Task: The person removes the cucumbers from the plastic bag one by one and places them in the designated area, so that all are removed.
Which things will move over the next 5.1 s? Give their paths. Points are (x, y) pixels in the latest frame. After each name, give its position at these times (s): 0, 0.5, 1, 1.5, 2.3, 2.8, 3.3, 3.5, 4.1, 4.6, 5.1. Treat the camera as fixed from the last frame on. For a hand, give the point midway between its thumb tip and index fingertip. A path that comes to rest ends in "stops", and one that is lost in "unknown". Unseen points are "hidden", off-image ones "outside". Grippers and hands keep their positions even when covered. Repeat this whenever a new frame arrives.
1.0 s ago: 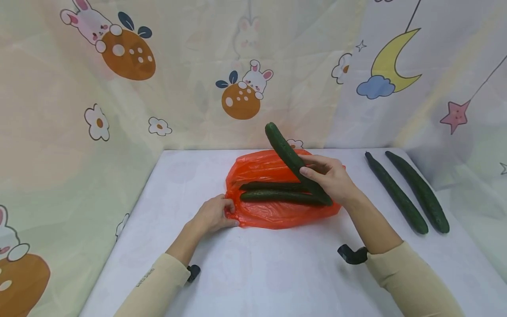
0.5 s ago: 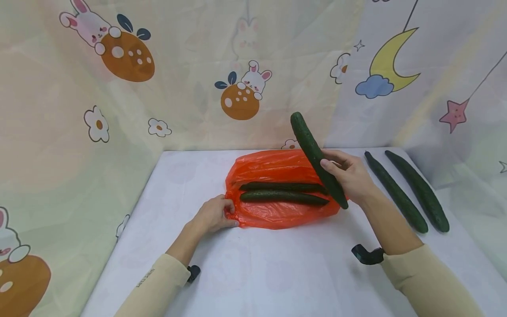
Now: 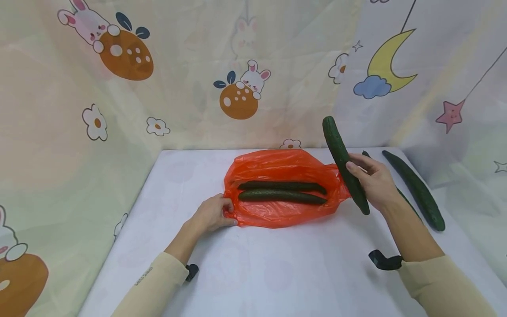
dark green cucumber: (345, 165) (361, 170) (369, 175) (377, 181) (374, 183) (371, 186) (372, 186) (373, 186) (374, 191) stops
right hand: (350, 159) (365, 163) (373, 169) (381, 173) (383, 180) (381, 183) (383, 177) (380, 174) (366, 168) (359, 163) (344, 163)

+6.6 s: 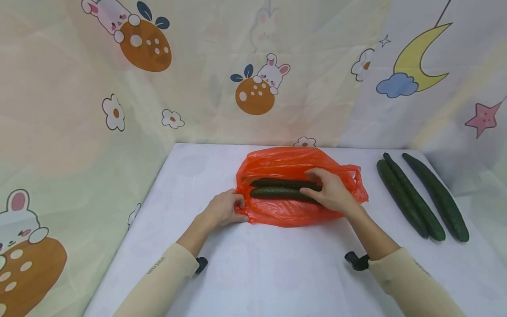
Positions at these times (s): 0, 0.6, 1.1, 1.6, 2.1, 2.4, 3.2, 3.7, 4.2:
thick tapered green cucumber: (292, 194) (291, 193) (293, 193) (293, 197) (292, 197) (292, 197) (289, 184) (294, 176) (304, 165)
right hand: (307, 184) (297, 190) (297, 194) (291, 199) (291, 199) (291, 198) (292, 186) (297, 176) (304, 163)

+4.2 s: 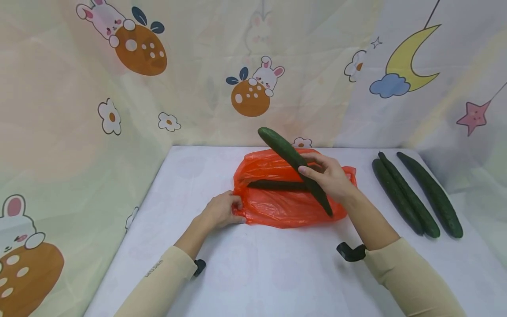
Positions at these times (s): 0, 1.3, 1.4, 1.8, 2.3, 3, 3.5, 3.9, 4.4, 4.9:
thick tapered green cucumber: (299, 166) (374, 149) (378, 152) (381, 166) (383, 180) (383, 190) (381, 195) stops
right hand: (300, 163) (378, 141) (381, 142) (383, 155) (385, 169) (388, 181) (385, 185) (384, 183) (382, 175) (374, 167)

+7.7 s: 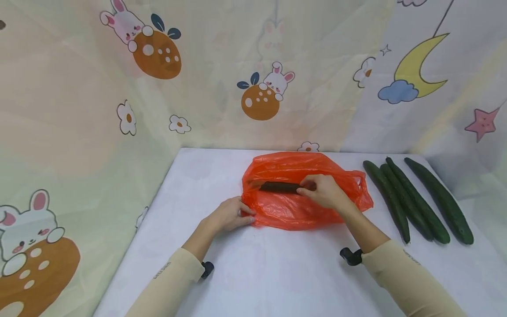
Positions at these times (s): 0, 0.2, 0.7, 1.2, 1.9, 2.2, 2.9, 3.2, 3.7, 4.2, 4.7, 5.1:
slender dark green cucumber: (297, 188) (296, 188) (295, 188) (294, 189) (293, 188) (293, 189) (294, 189) (295, 189) (295, 189) (297, 192) (302, 201) (295, 191)
right hand: (301, 190) (300, 189) (298, 187) (299, 185) (301, 187) (302, 188) (304, 191) (304, 191) (305, 192) (310, 194) (319, 202) (314, 195)

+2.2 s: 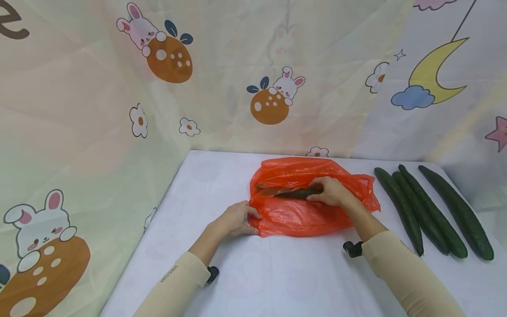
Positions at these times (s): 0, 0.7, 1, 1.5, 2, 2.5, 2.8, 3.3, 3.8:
slender dark green cucumber: (301, 194) (303, 194) (303, 194) (304, 195) (306, 197) (311, 207) (304, 197) (306, 178) (322, 154)
right hand: (310, 194) (312, 197) (312, 197) (314, 197) (319, 200) (328, 209) (323, 201) (321, 187) (334, 167)

